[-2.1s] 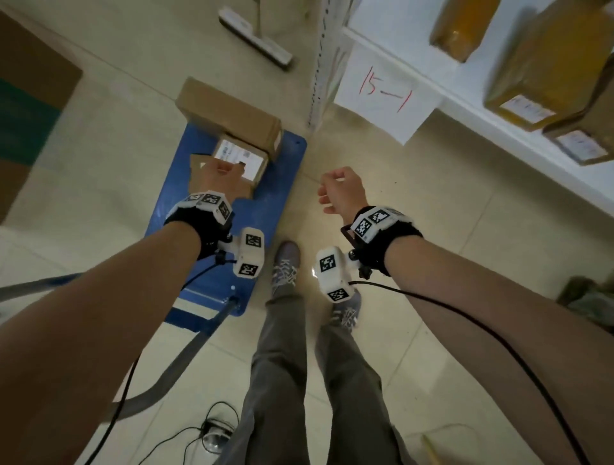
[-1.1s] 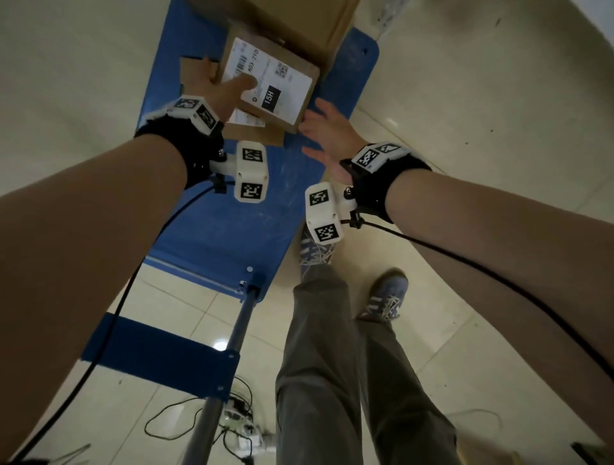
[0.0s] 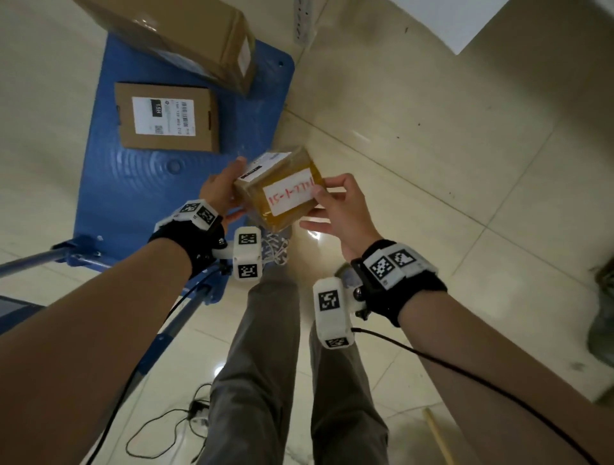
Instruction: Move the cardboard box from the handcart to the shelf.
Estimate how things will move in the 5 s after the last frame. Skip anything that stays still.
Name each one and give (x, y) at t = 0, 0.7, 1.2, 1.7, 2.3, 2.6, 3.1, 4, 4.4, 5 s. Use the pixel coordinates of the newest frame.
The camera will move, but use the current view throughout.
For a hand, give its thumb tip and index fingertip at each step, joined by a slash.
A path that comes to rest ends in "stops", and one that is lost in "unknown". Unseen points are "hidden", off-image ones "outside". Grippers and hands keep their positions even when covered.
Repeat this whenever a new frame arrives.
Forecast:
small yellow-taped cardboard box: (280, 186) (345, 229) (524, 227) (609, 234) outside outside outside outside stops
left hand: (246, 159)/(242, 176) (332, 196)/(336, 230) (599, 181)/(572, 221) outside outside outside outside (323, 205)/(331, 210) (188, 167)/(191, 171) (136, 131)/(112, 131)
right hand: (315, 188)/(321, 186) (418, 211)/(380, 249) outside outside outside outside outside (396, 195)/(390, 196) (276, 165)/(273, 170) (205, 138)/(218, 140)

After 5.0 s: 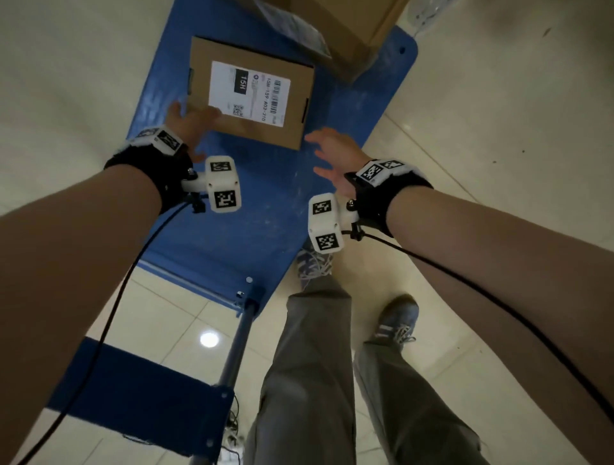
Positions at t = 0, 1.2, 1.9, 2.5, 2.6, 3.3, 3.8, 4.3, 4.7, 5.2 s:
flat cardboard mailer box labeled 15-2: (250, 93) (544, 215) outside (598, 355) (602, 358) (595, 346) outside hidden hidden hidden
left hand: (215, 111)/(179, 103) (503, 290)/(494, 263) outside (574, 403)/(597, 350) (604, 418)/(613, 358) (581, 396)/(583, 330) outside unknown
right hand: (304, 139)/(312, 139) outside outside outside outside outside outside unknown

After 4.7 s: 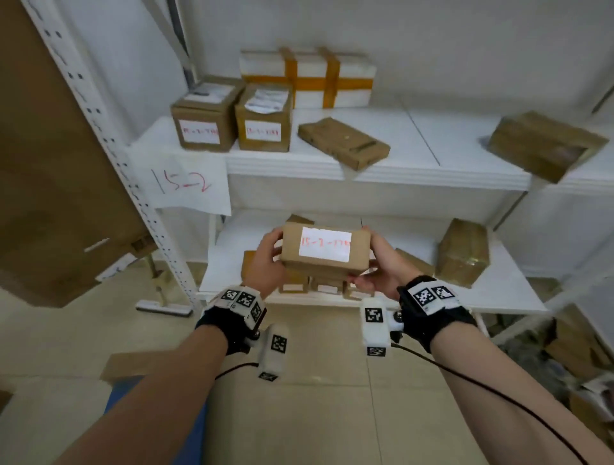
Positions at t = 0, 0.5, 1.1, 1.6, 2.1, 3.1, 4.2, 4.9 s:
flat cardboard mailer box labeled 15-2: (325, 249) (314, 183) (360, 108) (331, 82) (262, 61) (276, 59) (319, 50) (487, 101)
narrow cardboard box with white labels: (207, 114) (207, 114) (207, 114) (207, 114) (207, 114) (207, 114) (213, 42) (409, 78)
left hand: (283, 263)/(293, 233) (256, 151)/(278, 158) (328, 88)/(340, 95) (299, 63)/(304, 87) (245, 62)/(250, 74) (254, 51)/(262, 64) (229, 44)/(184, 32) (430, 69)/(387, 51)
right hand: (358, 230)/(344, 247) (357, 156)/(346, 171) (386, 98)/(373, 109) (354, 79)/(345, 87) (281, 61)/(284, 71) (293, 55)/(288, 67) (342, 53)/(327, 59) (522, 100)/(498, 107)

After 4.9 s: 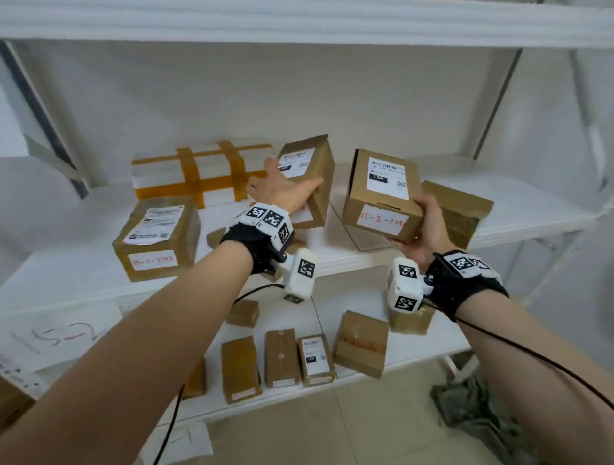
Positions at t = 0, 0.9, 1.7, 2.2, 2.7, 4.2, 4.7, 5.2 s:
flat cardboard mailer box labeled 15-2: (384, 195) (394, 180) (32, 211) (62, 248) (67, 255) stops
narrow cardboard box with white labels: (307, 180) (343, 213) (352, 211) stops
left hand: (320, 180)/(277, 162) (335, 174)/(332, 202) outside/(14, 226) (36, 245)/(40, 259) (22, 269)/(5, 293) outside outside outside
right hand: (412, 196)/(395, 198) (428, 185)/(413, 188) (206, 196)/(200, 203) (207, 229)/(204, 233) (194, 267)/(190, 271) outside outside outside

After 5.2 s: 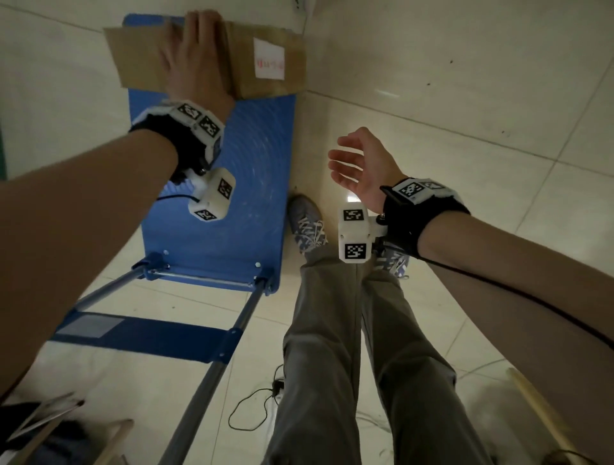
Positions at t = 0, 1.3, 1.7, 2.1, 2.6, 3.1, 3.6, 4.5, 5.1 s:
large taped cardboard box labeled 15-3: (206, 59) (577, 272) outside hidden hidden hidden hidden hidden hidden
left hand: (219, 97)/(211, 35) (448, 238)/(460, 154) outside outside unknown
right hand: (345, 139)/(336, 144) (607, 253)/(564, 256) outside outside unknown

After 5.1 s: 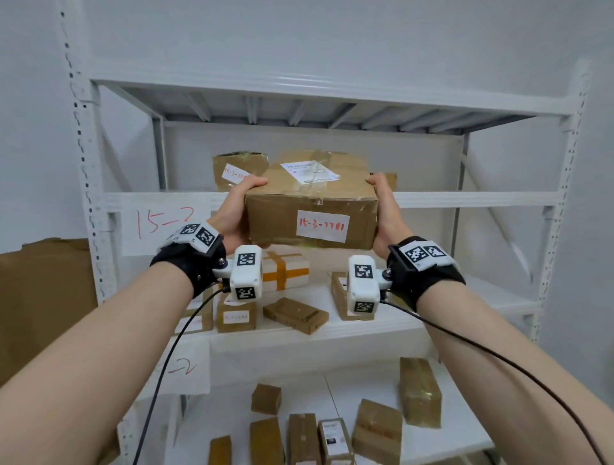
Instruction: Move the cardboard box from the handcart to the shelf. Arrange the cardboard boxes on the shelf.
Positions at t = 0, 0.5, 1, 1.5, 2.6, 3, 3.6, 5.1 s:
large taped cardboard box labeled 15-3: (312, 201) (346, 172) (392, 172) (439, 164) (445, 176) (437, 179) (432, 178) (432, 178)
left hand: (268, 179)/(280, 201) (325, 145)/(332, 165) (377, 150)/(383, 169) (404, 146)/(412, 165) (425, 156)/(417, 174) (425, 164)/(417, 175) (359, 140)/(364, 142) (336, 177)/(335, 161)
right hand: (363, 176)/(348, 187) (415, 172)/(398, 179) (465, 174)/(448, 180) (497, 160)/(477, 167) (476, 181)/(493, 184) (456, 185)/(468, 183) (411, 165)/(421, 158) (366, 183)/(381, 175)

